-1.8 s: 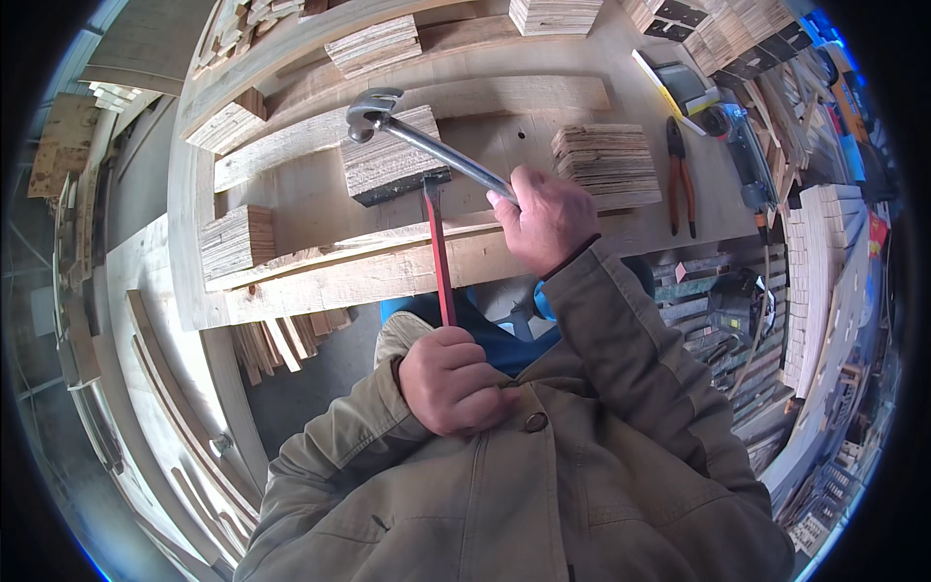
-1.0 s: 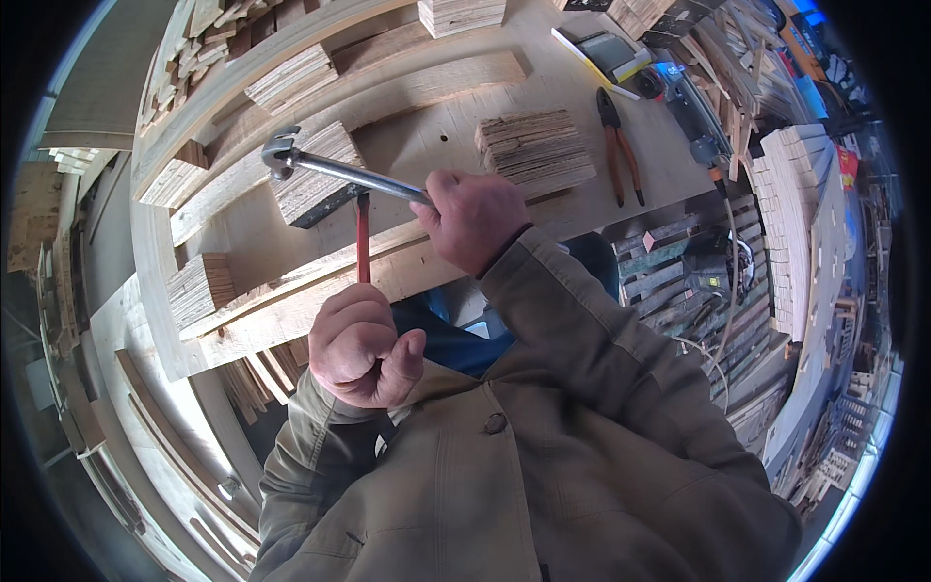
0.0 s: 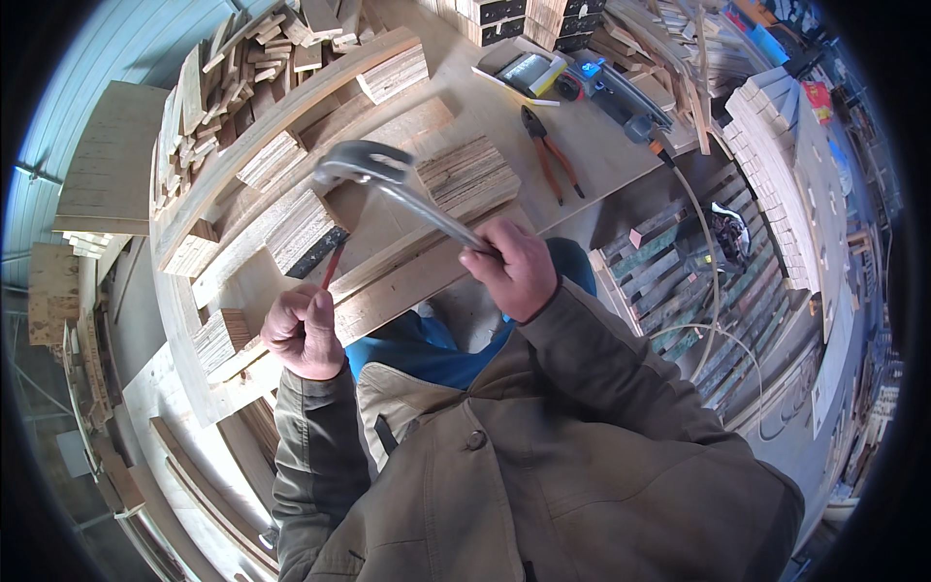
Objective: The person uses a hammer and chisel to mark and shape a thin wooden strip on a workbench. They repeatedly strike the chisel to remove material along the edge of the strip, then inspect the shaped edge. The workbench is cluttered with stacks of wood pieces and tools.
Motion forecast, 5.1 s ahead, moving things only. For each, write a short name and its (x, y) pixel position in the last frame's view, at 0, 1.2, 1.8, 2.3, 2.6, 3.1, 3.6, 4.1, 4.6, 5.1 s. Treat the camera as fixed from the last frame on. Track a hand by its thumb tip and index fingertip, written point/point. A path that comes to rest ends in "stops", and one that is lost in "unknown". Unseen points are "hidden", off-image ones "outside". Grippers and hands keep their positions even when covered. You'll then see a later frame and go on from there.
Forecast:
steel claw hammer: (429, 214) (509, 312) (512, 311) (510, 309) (511, 308) (547, 294) (678, 137) (594, 59) outside hidden
red chisel: (329, 274) (361, 177) (408, 151) (413, 153) (439, 139) (454, 126) (449, 91) (469, 89) (495, 94) (498, 96)
left hand: (319, 295)/(319, 321) (293, 104)/(324, 162) (362, 80)/(382, 132) (369, 79)/(386, 133) (426, 62)/(426, 120) (475, 60)/(468, 108) (488, 70)/(479, 110) (502, 74)/(499, 108) (523, 80)/(515, 109) (524, 82)/(517, 109)
right hand: (466, 258)/(484, 251) (543, 342)/(554, 336) (543, 340)/(555, 333) (541, 339)/(553, 333) (543, 340)/(554, 332) (572, 330)/(584, 328) (688, 205)/(680, 216) (679, 134)/(696, 146) (760, 113)/(756, 125) unknown

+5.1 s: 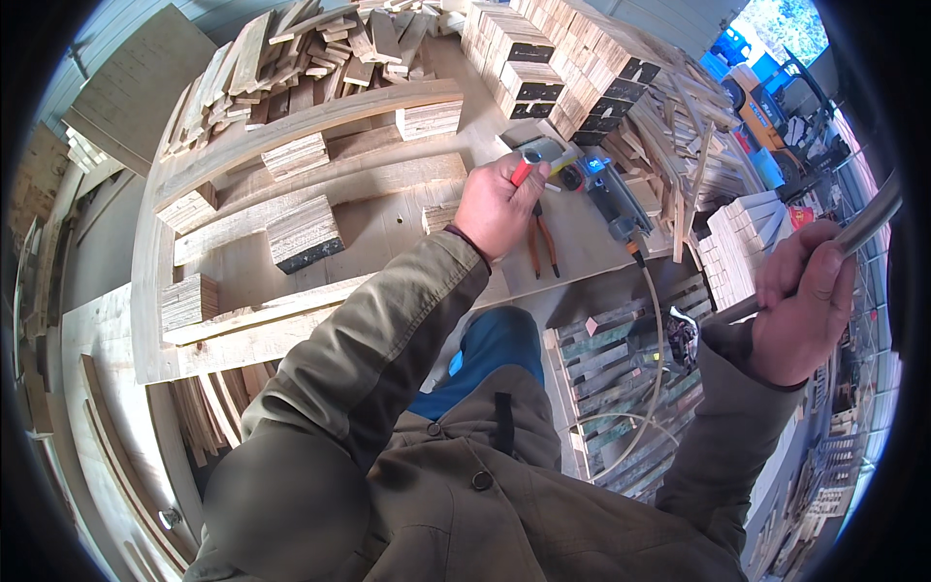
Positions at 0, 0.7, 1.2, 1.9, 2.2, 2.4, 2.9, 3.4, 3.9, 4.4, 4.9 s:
steel claw hammer: (858, 230) (775, 154) (569, 306) (531, 325) (529, 320) (529, 317) (522, 333) (528, 333) (521, 335) (527, 326) (526, 325)
red chisel: (521, 173) (508, 181) (460, 172) (412, 214) (417, 206) (410, 205) (270, 296) (199, 356) (176, 376) (195, 354) (205, 360)
thin wooden strip: (313, 298) (313, 298) (313, 298) (313, 298) (313, 298) (313, 298) (313, 298) (313, 298) (341, 289) (366, 287) (400, 274)
laminated plywood block: (189, 301) (189, 301) (189, 301) (189, 301) (189, 301) (189, 301) (189, 301) (189, 301) (186, 293) (232, 287) (253, 283)
laminated plywood block: (439, 218) (439, 218) (439, 218) (458, 226) stops
left hand: (546, 168)/(531, 188) (533, 176)/(519, 200) (498, 161)/(482, 194) (387, 152)/(390, 179) (398, 143)/(400, 175) (392, 146)/(394, 180) (229, 232)/(235, 269) (164, 310)/(178, 331) (154, 327)/(157, 327) (194, 322)/(200, 330) (193, 308)/(202, 319)
right hand: (820, 242)/(795, 242) (728, 239)/(725, 241) (567, 353)/(572, 361) (537, 367)/(543, 373) (536, 362)/(542, 369) (534, 360)/(540, 367) (525, 378)/(535, 380) stops

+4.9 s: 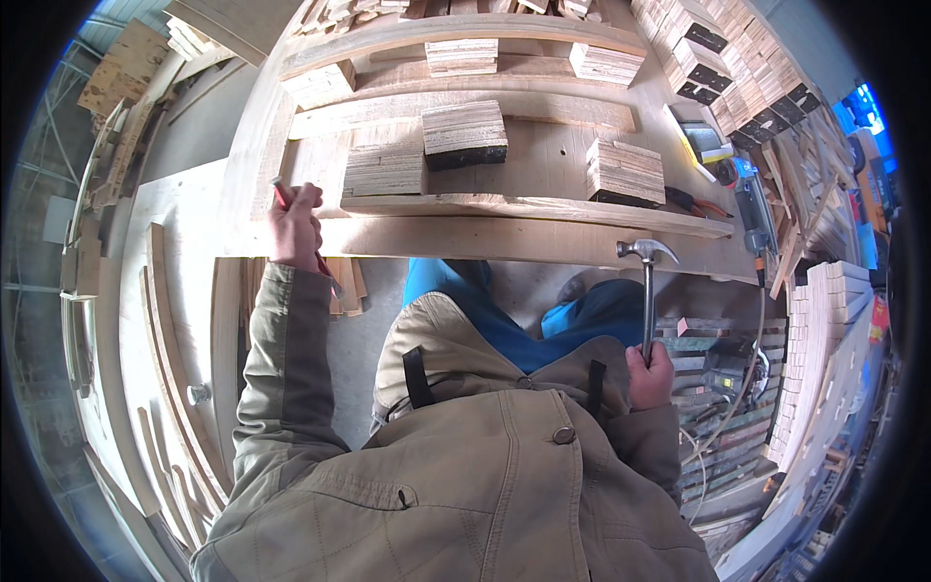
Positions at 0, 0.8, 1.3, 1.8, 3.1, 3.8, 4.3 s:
steel claw hammer: (649, 301) (643, 302) (641, 302) (607, 318) (417, 34) (387, 8) (393, 113)
red chisel: (304, 240) (308, 160) (312, 158) (326, 147) (338, 106) (338, 107) hidden
left hand: (307, 181)/(313, 196) (281, 93)/(290, 144) (296, 88)/(295, 143) (321, 74)/(322, 126) (374, 85)/(373, 129) (372, 87)/(368, 131) (375, 93)/(383, 110)
right hand: (630, 349)/(636, 355) (624, 346)/(633, 354) (623, 346)/(631, 353) (607, 359)/(616, 357) (570, 109)/(535, 30) (557, 98)/(519, 15) (511, 169)/(512, 128)

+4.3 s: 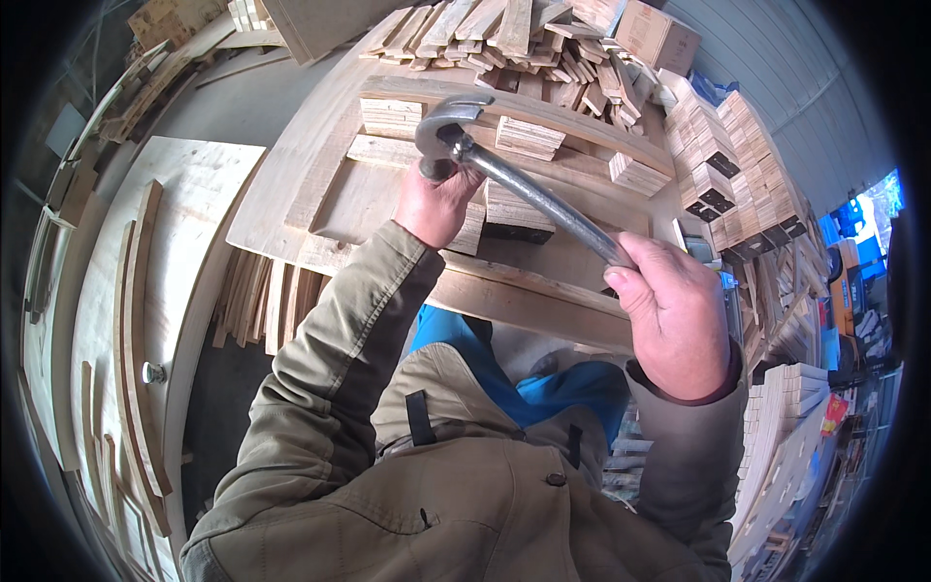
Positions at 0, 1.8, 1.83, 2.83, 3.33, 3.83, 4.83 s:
steel claw hammer: (535, 196) (849, 254) (832, 238) (577, 169) (598, 160) (572, 198) (528, 260)
red chisel: hidden (447, 169) (446, 169) (441, 181) (448, 180) (456, 189) (448, 196)
left hand: (484, 157)/(480, 174) (484, 164)/(461, 199) (484, 165)/(462, 199) (480, 175)/(455, 210) (485, 175)/(461, 210) (491, 182)/(466, 215) (485, 197)/(461, 220)
right hand: (615, 272)/(621, 242) (850, 269)/(816, 226) (803, 263)/(776, 236) (640, 263)/(650, 263) (666, 267)/(671, 265) unknown

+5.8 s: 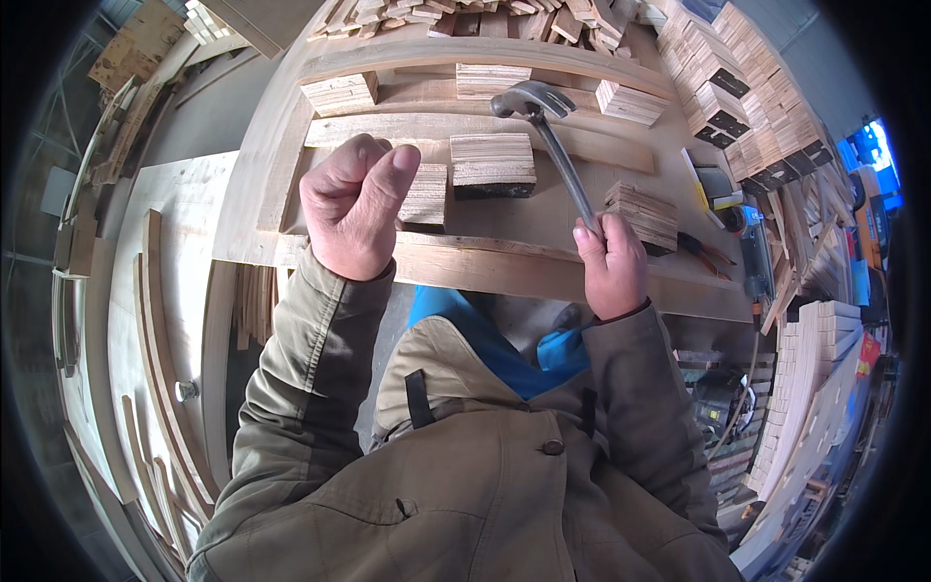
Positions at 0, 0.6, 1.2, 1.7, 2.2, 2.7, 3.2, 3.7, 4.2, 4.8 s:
steel claw hammer: (564, 172) (513, 223) (547, 207) (675, 186) (536, 251) (533, 259) (548, 328) (563, 344) (553, 350) (538, 349)
red chisel: (376, 195) (382, 218) (368, 249) (373, 269) (378, 254) (380, 250) (404, 242) (317, 216) (290, 163) (317, 197)
laminated plywood block: (420, 196) (420, 196) (420, 196) (403, 195) (409, 174) stops
left hand: (402, 150)/(390, 197) (319, 264)/(325, 293) (317, 273)/(322, 304) (336, 303)/(338, 333) (342, 268)/(346, 302) (343, 267)/(346, 302) (313, 217)/(313, 265) (238, 170)/(240, 230) (211, 131)/(226, 172) (225, 216)/(251, 241)
right hand: (579, 231)/(590, 235) (549, 257)/(567, 251) (578, 271)/(578, 270) (636, 278)/(626, 253) (563, 303)/(569, 298) (565, 314)/(571, 303) (566, 370)/(578, 362) (577, 384)/(588, 376) (572, 386)/(582, 378) (561, 385)/(571, 376)

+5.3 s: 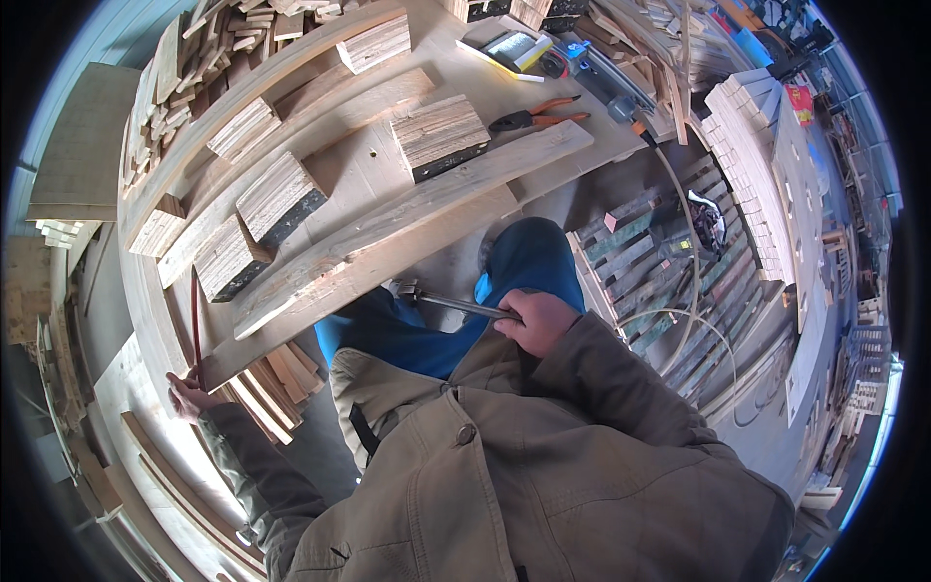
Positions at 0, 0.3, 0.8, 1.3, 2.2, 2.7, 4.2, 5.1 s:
steel claw hammer: (465, 306) (495, 297) (530, 290) (555, 285) (533, 149) (502, 144) stops
thin wooden strip: (412, 214) (412, 214) (412, 214) (422, 193) (354, 155) (380, 192) (412, 203) (434, 209)
orange-handled pliers: (538, 115) (538, 115) (538, 115) (538, 115) (538, 115) (532, 116) (562, 147) (602, 211)
left hand: (164, 374)/(186, 386) (166, 364)/(183, 374) (308, 282)/(285, 243) (319, 293)/(299, 247) (302, 367)/(264, 341) (328, 382)/(294, 351) (367, 365)/(325, 343) (365, 371)/(335, 359)
right hand: (499, 326)/(505, 310) (527, 322)/(534, 309) (554, 320)/(560, 310) (568, 318)/(574, 307) (543, 199)/(544, 188) (536, 128)/(522, 105) (585, 180)/(578, 139) (580, 239)/(576, 231)

